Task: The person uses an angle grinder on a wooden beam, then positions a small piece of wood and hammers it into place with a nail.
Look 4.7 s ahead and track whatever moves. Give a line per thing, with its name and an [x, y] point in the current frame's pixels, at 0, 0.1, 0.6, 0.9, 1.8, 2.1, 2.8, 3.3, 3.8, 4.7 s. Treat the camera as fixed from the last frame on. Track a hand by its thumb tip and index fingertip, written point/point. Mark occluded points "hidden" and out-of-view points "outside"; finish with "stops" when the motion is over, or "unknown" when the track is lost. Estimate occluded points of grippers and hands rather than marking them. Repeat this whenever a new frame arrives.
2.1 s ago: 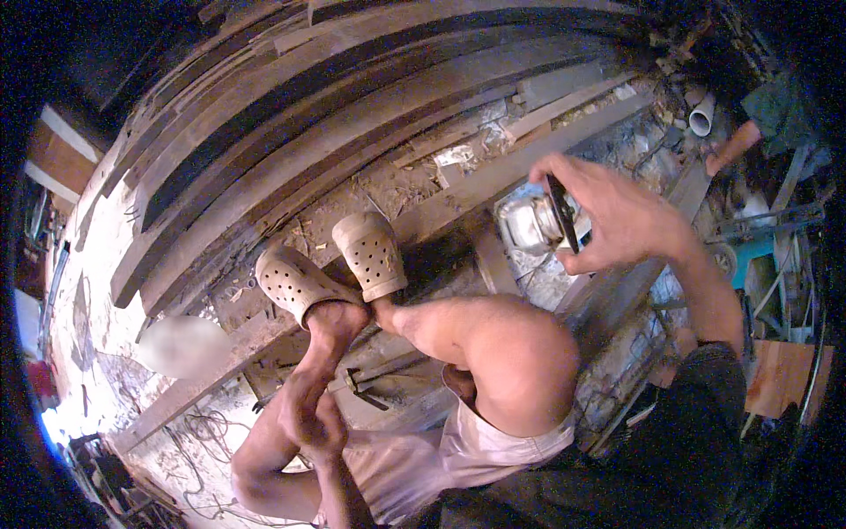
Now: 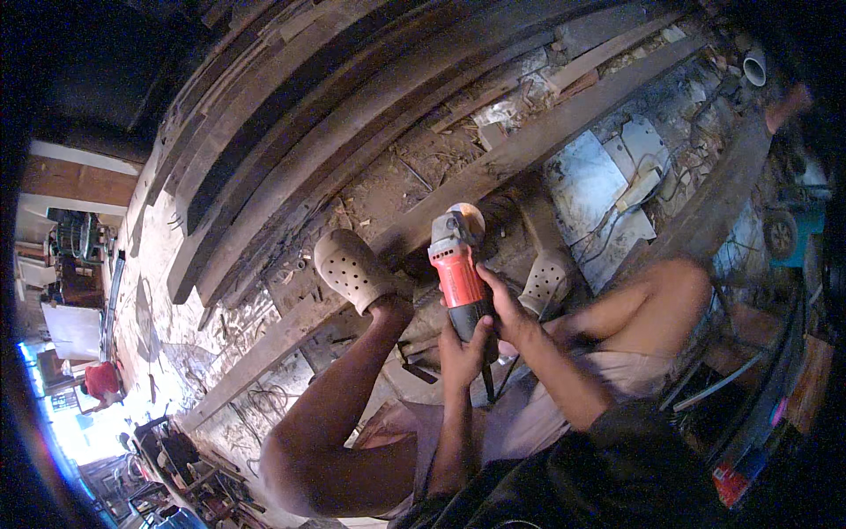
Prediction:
red angle grinder: [459, 278] [470, 273] [491, 253] [497, 237] [502, 227] [506, 226] [505, 224] [509, 222] stops
left hand: [486, 317]/[466, 307] [496, 314]/[475, 305] [508, 301]/[475, 285] [502, 278]/[482, 271] [506, 260]/[516, 262] [510, 259]/[516, 262] [509, 258]/[514, 259] [512, 257]/[518, 259] [511, 253]/[520, 256] [513, 248]/[522, 253]
right hand: [480, 261]/[449, 275] [491, 259]/[465, 272] [484, 253]/[493, 248] [479, 243]/[494, 236] [487, 236]/[514, 204] [491, 235]/[516, 209] [489, 230]/[513, 206] [495, 226]/[516, 198] stops

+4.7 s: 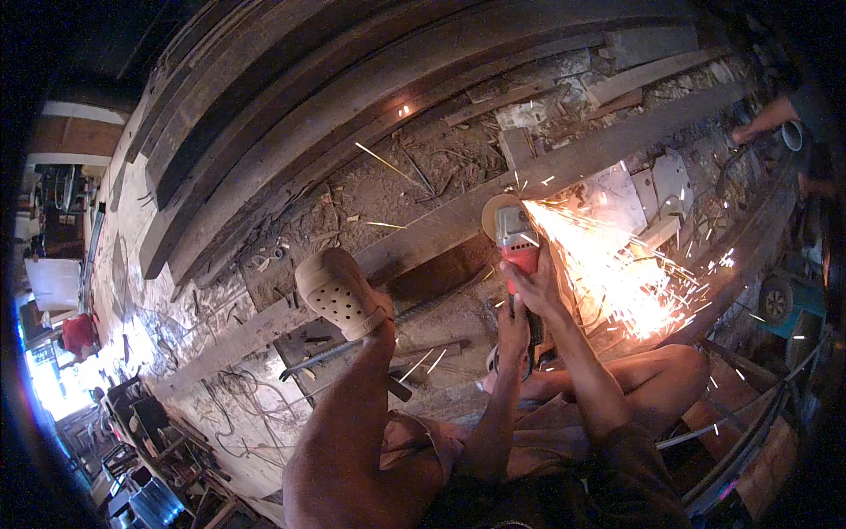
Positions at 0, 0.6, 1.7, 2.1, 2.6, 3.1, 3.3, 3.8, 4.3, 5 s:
red angle grinder: [520, 259] [519, 258] [507, 248] [508, 246] [511, 246] [508, 246] [511, 245] [511, 246] [514, 245] [537, 251]
right hand: [504, 265]/[527, 237] [502, 267]/[525, 236] [490, 255]/[519, 225] [493, 254]/[521, 223] [496, 253]/[528, 217] [494, 250]/[520, 217] [496, 251]/[520, 220] [495, 251]/[520, 221] [496, 251]/[517, 223] [525, 262]/[565, 242]

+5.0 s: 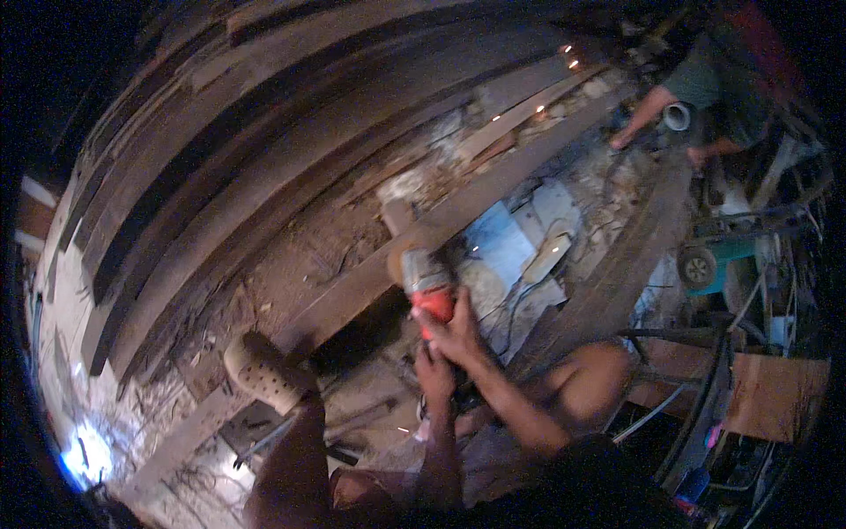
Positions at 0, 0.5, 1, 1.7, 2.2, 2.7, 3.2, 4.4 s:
red angle grinder: [431, 303] [437, 320] [455, 341] [449, 346] [468, 341] [467, 328] [495, 266] [489, 250]
left hand: [435, 342]/[432, 338] [436, 359]/[434, 351] [450, 393]/[426, 371] [456, 398]/[425, 370] [462, 393]/[434, 372] [465, 381]/[437, 353] [395, 415]/[372, 392] [399, 457]/[379, 434]
right hand: [419, 315]/[454, 290] [426, 335]/[459, 309] [417, 347]/[437, 329] [382, 386]/[398, 371] [426, 372]/[433, 365] [449, 330]/[458, 326] [482, 266]/[491, 269] [485, 263]/[508, 271]

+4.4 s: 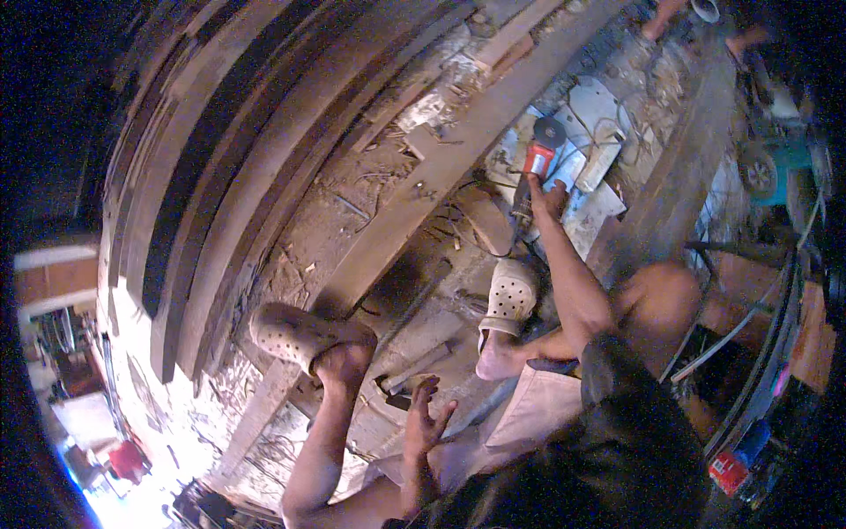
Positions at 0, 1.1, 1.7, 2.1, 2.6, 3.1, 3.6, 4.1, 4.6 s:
claw hammer: [408, 369] [408, 369] [408, 369] [426, 382] [457, 332] [517, 208] [512, 205] [518, 212] [502, 221]
left hand: [457, 404]/[437, 380] [308, 427]/[293, 418] [305, 430]/[293, 421] [301, 430]/[293, 420] stops
right hand: [534, 177]/[561, 182] [454, 352]/[437, 335] [445, 370]/[424, 356] [443, 378]/[438, 369] [475, 351]/[478, 335] [522, 191]/[509, 205] [515, 193]/[502, 212] [512, 200]/[496, 215] [511, 205]/[496, 223]

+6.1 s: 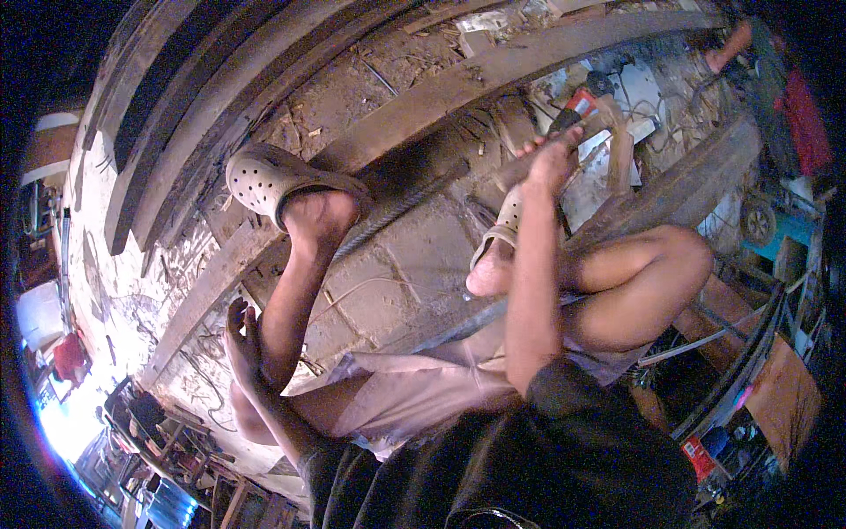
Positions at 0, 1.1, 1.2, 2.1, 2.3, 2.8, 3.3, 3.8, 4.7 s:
claw hammer: [571, 136] [525, 157] [523, 155] [528, 94] [506, 8] outside [517, 43] [529, 108] [533, 190]
right hand: [566, 126]/[539, 132] [539, 154]/[541, 127] [538, 145]/[542, 118] [524, 102]/[541, 116] [500, 34]/[520, 34] [485, 1]/[513, 3] [510, 48]/[539, 62] [518, 113]/[540, 117] [521, 181]/[524, 195]

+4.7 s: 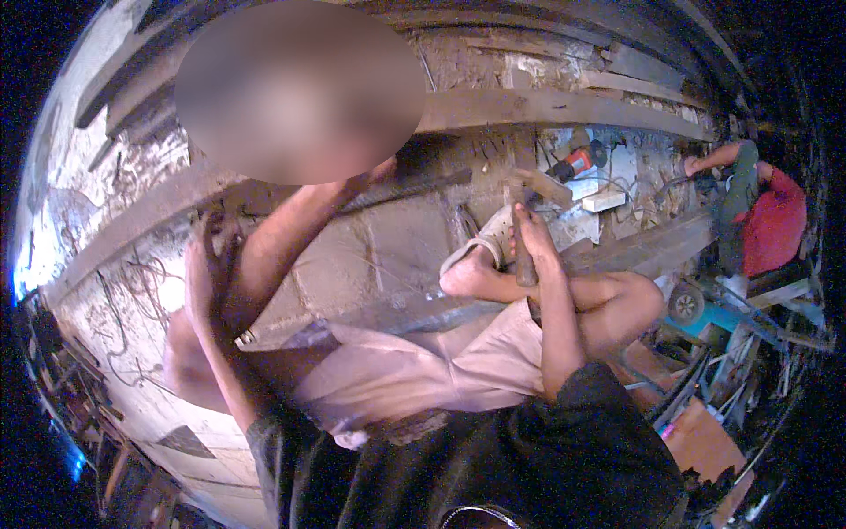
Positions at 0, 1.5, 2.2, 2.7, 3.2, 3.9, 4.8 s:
claw hammer: [522, 214] [644, 142] [684, 153] [581, 131] [516, 135] [433, 243] [455, 223]
right hand: [517, 203]/[511, 216] [641, 141]/[625, 148] [665, 136]/[652, 143] [577, 134]/[572, 154] [506, 141]/[518, 147] [414, 238]/[414, 254] [470, 197]/[468, 200]

